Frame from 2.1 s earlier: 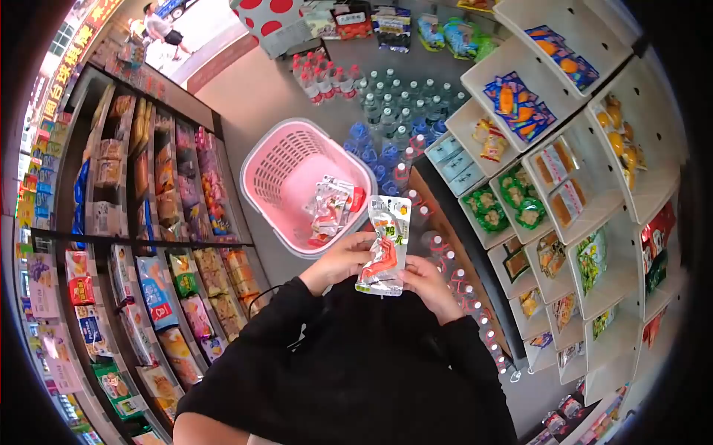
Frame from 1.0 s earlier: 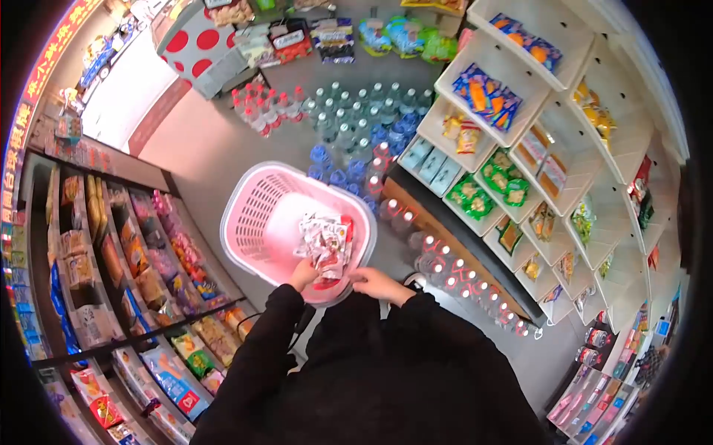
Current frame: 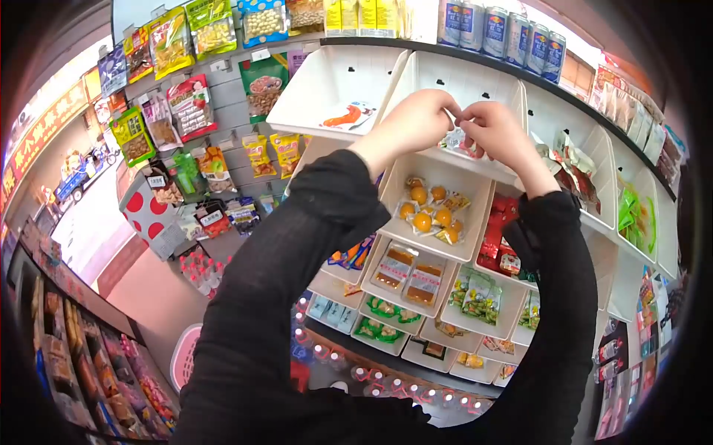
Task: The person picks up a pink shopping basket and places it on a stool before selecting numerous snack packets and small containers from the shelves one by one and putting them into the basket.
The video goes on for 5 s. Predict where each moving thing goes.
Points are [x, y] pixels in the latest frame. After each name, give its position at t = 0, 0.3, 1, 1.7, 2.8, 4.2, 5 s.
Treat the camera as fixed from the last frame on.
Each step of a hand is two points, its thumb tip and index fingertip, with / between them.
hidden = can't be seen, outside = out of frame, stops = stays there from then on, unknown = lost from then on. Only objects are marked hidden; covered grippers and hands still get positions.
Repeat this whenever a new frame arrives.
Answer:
silver snack packet with red picture: [459, 141] [468, 141] [472, 83] [282, 295] [248, 391] hidden hidden
white snack packet with orange picture: hidden hidden hidden hidden hidden [577, 190] [345, 309]
left hand: [441, 121]/[454, 117] [453, 148]/[450, 144] [456, 97]/[454, 89] [269, 322]/[261, 294] [235, 393]/[231, 384] [583, 178]/[576, 179] [341, 345]/[341, 322]
right hand: [465, 128]/[463, 129] [460, 157]/[476, 154] [488, 96]/[495, 81] [300, 317]/[300, 282] [255, 402]/[250, 397] [582, 186]/[582, 182] [367, 345]/[368, 331]

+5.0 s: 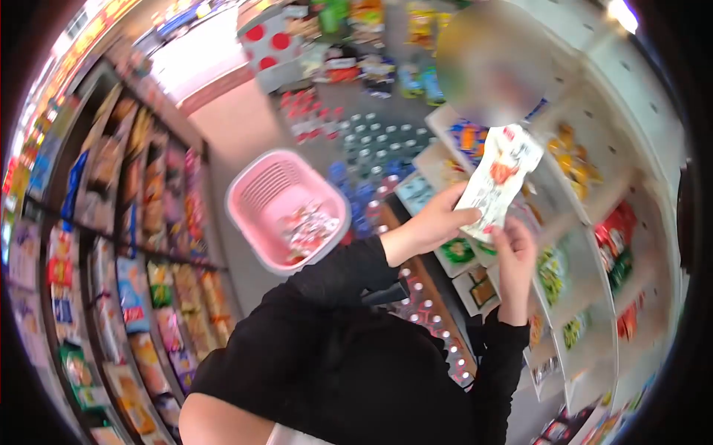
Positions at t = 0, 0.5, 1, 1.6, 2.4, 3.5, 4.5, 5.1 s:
white snack packet with orange picture: [498, 181] [300, 225] hidden hidden hidden hidden hidden hidden
left hand: [479, 213]/[486, 192] [294, 242]/[302, 238] [302, 233]/[303, 234] [567, 185]/[575, 175] unknown
right hand: [493, 232]/[500, 218] [304, 239]/[302, 239] [339, 240]/[338, 234] [664, 280]/[674, 268] unknown

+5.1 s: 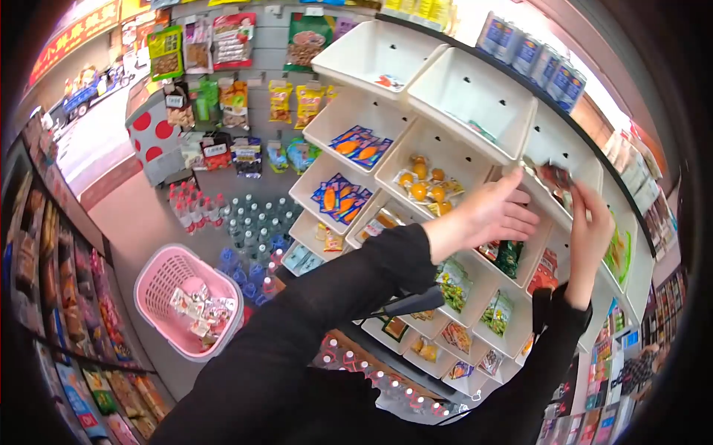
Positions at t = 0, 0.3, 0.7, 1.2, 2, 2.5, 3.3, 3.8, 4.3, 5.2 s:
white snack packet with orange picture: [554, 181] [447, 232] [257, 259] [200, 314] hidden hidden hidden hidden hidden hidden
white snack packet with orange picture: hidden hidden hidden hidden [573, 183] [575, 191] [563, 202] [279, 244] [202, 309] hidden
left hand: [517, 172]/[530, 206] [429, 257]/[447, 233] [248, 286]/[256, 266] [199, 330]/[202, 326] [253, 243]/[257, 235] [527, 206]/[537, 189] [545, 218]/[552, 212] [280, 269]/[279, 250] [210, 329]/[208, 327] [351, 187]/[357, 183]
right hand: [577, 193]/[577, 184] [445, 283]/[439, 263] [276, 284]/[274, 261] [204, 322]/[209, 322] [455, 236]/[460, 223] [566, 203]/[572, 203] [536, 253]/[547, 239] [296, 286]/[299, 271] [220, 321]/[220, 322] [562, 178]/[572, 174]

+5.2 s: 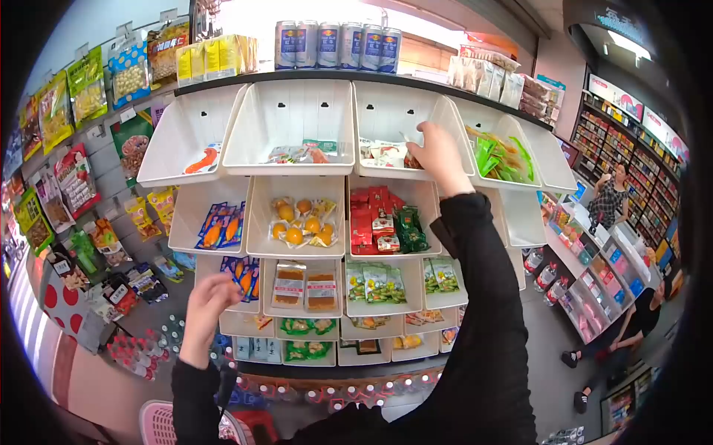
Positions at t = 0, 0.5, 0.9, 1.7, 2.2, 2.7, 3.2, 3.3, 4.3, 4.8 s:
white snack packet with orange picture: [412, 152] [437, 147] [380, 134] outside hidden hidden hidden hidden hidden hidden
white snack packet with orange picture: hidden hidden hidden hidden [387, 155] [387, 155] [386, 154] [388, 154] [339, 291] [211, 414]
left hand: [226, 288]/[229, 278] [331, 276]/[339, 267] [353, 272]/[351, 246] outside [204, 424]/[201, 421] [192, 333]/[187, 322] [323, 258]/[324, 241] [335, 246]/[336, 231] [328, 312]/[325, 278] [211, 429]/[206, 420]
right hand: [413, 142]/[421, 131] [455, 141]/[457, 140] [453, 158]/[441, 156] [228, 441]/[231, 444] [252, 371]/[247, 361] [411, 161]/[407, 146] [407, 158]/[394, 156] [408, 159]/[398, 158] [382, 305]/[378, 279] [221, 419]/[223, 421]

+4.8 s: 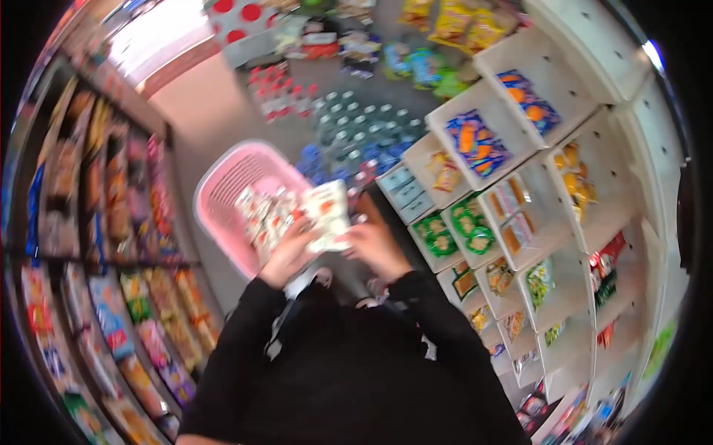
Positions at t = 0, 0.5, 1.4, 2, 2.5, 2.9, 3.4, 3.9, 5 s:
white snack packet with orange picture: [325, 216] [276, 233] hidden hidden hidden hidden hidden hidden hidden
white and red snack packet: hidden hidden [669, 280] [657, 261] [674, 281] [672, 294] [657, 344] [615, 298] [282, 235]
left hand: [316, 234]/[319, 219] [276, 245]/[275, 243] [617, 210]/[622, 200] [606, 310]/[609, 309] [610, 318]/[613, 317] [609, 346]/[612, 347] unknown
right hand: [343, 239]/[339, 240] [341, 259]/[341, 244] unknown

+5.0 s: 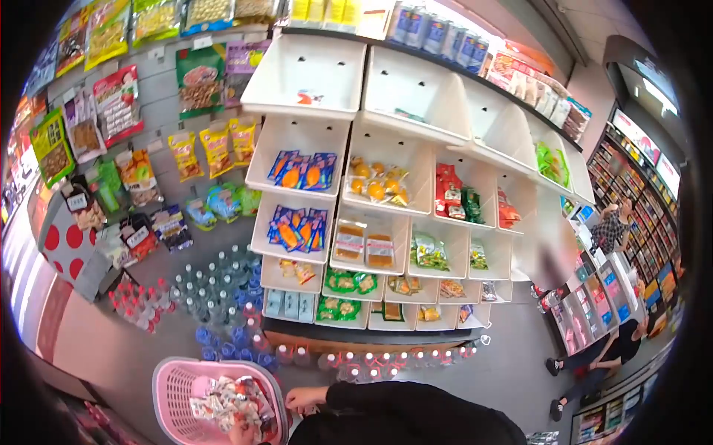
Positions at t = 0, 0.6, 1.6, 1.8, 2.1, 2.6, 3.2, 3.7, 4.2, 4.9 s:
white and red snack packet: hidden [500, 148] [492, 149] [489, 149] [485, 149] [489, 147] [493, 139] [540, 153] [485, 233] [249, 409]
left hand: [249, 421]/[247, 418] [262, 347]/[259, 341] [465, 230]/[463, 214] [460, 240]/[457, 224] [460, 251]/[458, 237] [461, 260]/[458, 246] [455, 266]/[452, 253] [510, 236]/[505, 229] [490, 251]/[486, 238] [256, 427]/[257, 420]
right hand: [287, 407]/[288, 409] [425, 285]/[416, 279] [492, 161]/[494, 156] [491, 157]/[493, 154] [489, 159]/[486, 155] [492, 155]/[492, 151] [502, 135]/[500, 134] [548, 149]/[550, 146] [504, 270]/[511, 250] [268, 415]/[266, 417]

